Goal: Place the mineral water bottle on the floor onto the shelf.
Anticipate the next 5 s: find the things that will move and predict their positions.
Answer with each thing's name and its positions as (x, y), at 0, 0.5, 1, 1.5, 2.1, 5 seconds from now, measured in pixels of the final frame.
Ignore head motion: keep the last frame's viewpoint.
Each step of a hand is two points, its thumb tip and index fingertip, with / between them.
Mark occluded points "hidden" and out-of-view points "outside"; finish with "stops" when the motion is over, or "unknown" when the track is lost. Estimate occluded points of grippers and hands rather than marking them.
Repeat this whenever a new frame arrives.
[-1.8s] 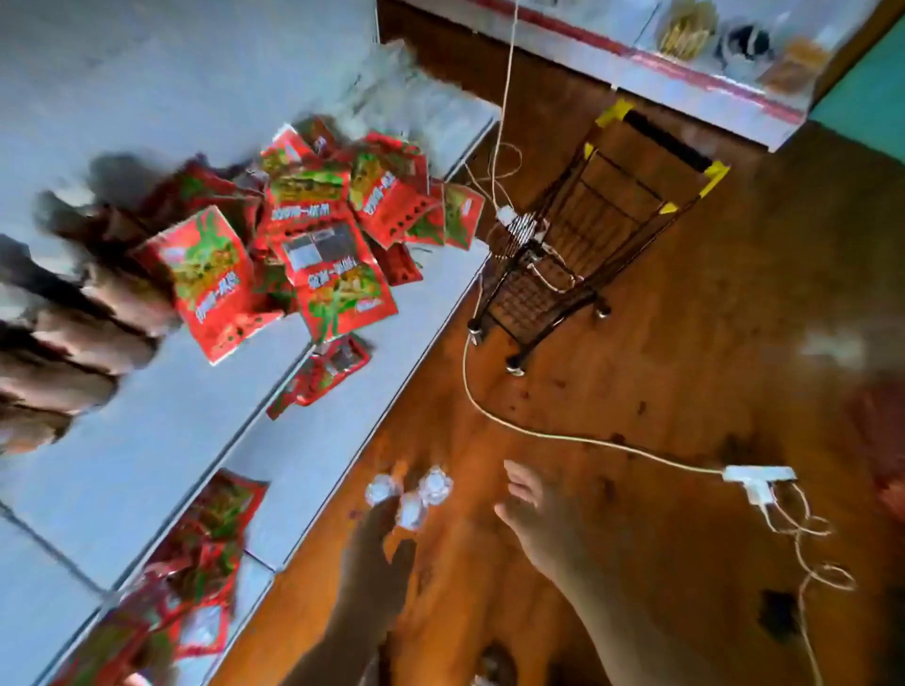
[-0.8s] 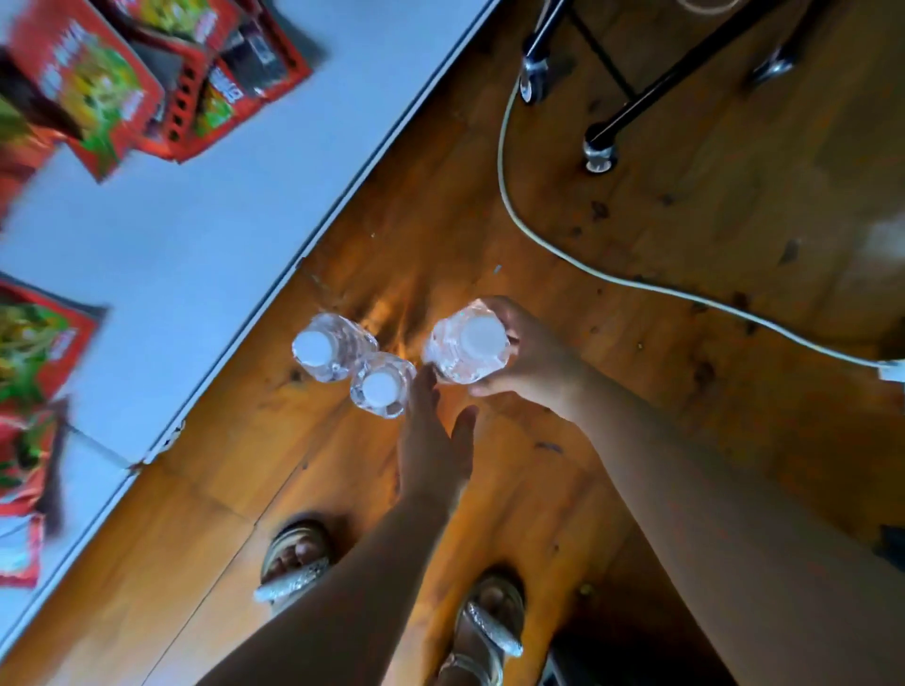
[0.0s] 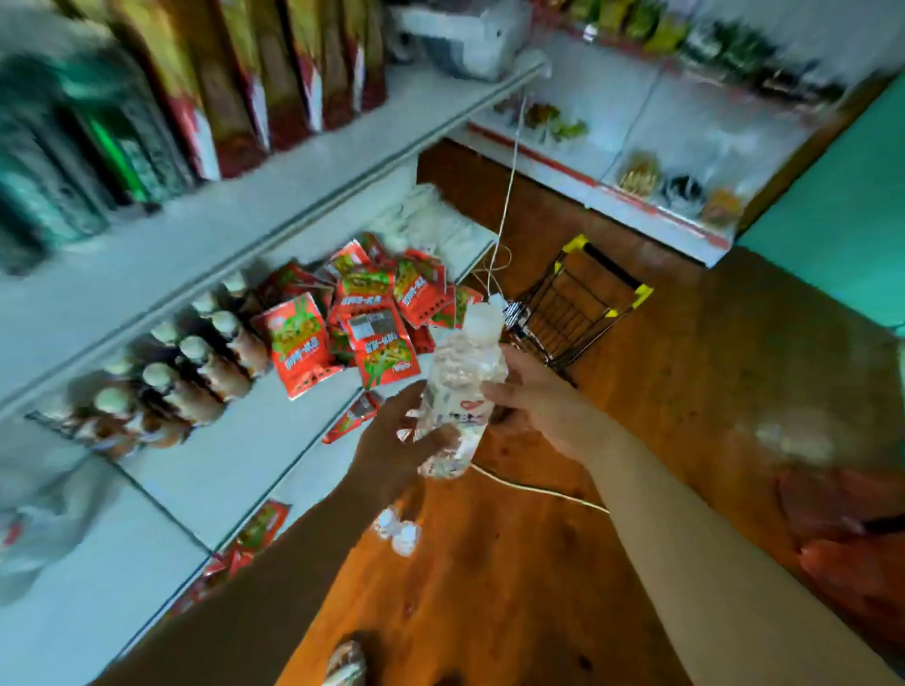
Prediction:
clear mineral water bottle with white cap: (461, 393) outside hidden hidden hidden hidden
clear mineral water bottle with white cap: (404, 537) hidden hidden hidden hidden (224, 359)
left hand: (461, 434)/(438, 386) (53, 523)/(22, 401) unknown
right hand: (471, 390)/(472, 347) (92, 523)/(25, 264) unknown

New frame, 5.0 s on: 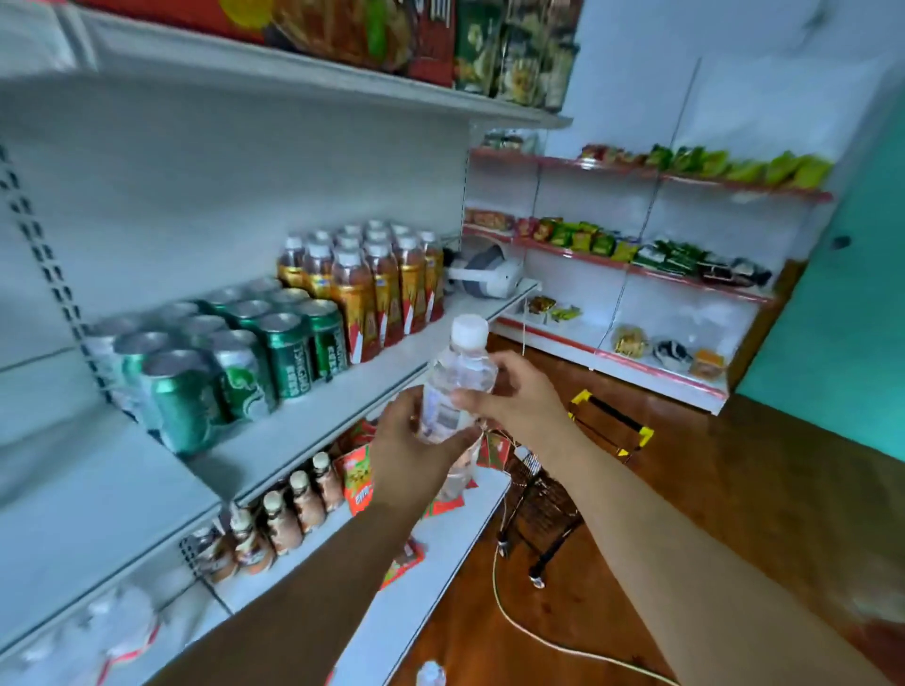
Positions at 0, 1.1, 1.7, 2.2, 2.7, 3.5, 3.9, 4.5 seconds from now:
clear mineral water bottle with white cap: (455, 403) outside outside outside outside stops
clear mineral water bottle with white cap: (431, 675) (431, 675) (431, 675) (431, 675) (431, 675) (431, 675) (428, 671) (450, 554)
left hand: (479, 426)/(445, 393) outside outside (1, 466)/outside (198, 429)/(208, 411) outside/(405, 682) unknown
right hand: (451, 400)/(466, 378) (3, 445)/(1, 358) outside outside (257, 396)/(258, 376) outside/(455, 661) outside/(425, 663) (463, 556)/(453, 537)

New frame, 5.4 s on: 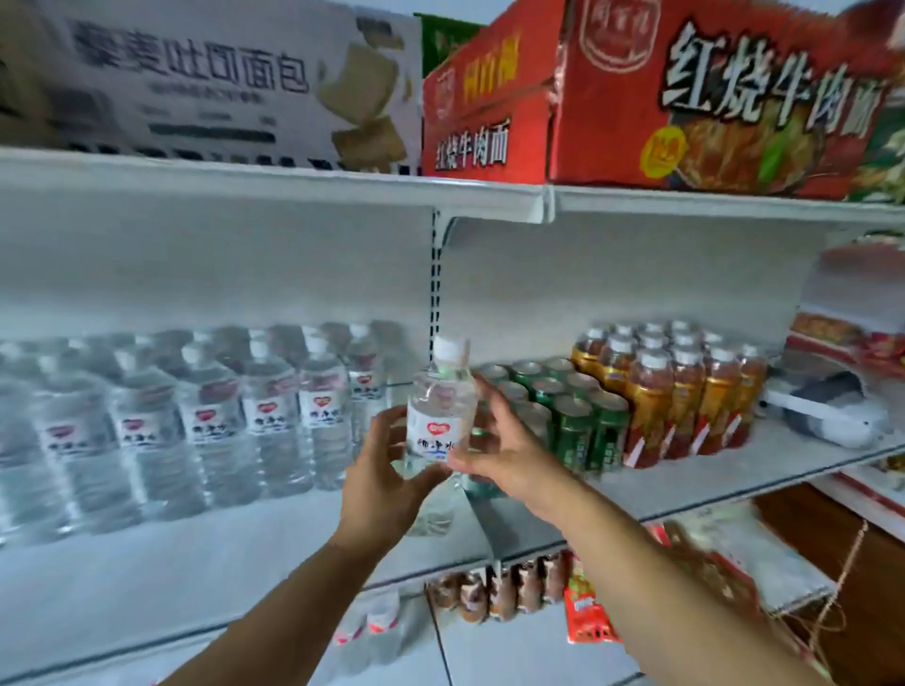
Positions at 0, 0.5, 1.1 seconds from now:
clear mineral water bottle with white cap: (440, 436) (378, 410) (371, 396)
left hand: (453, 468)/(418, 418) (385, 430)/(360, 397) (368, 434)/(353, 410)
right hand: (442, 459)/(456, 380) (381, 427)/(395, 377) (367, 416)/(383, 372)

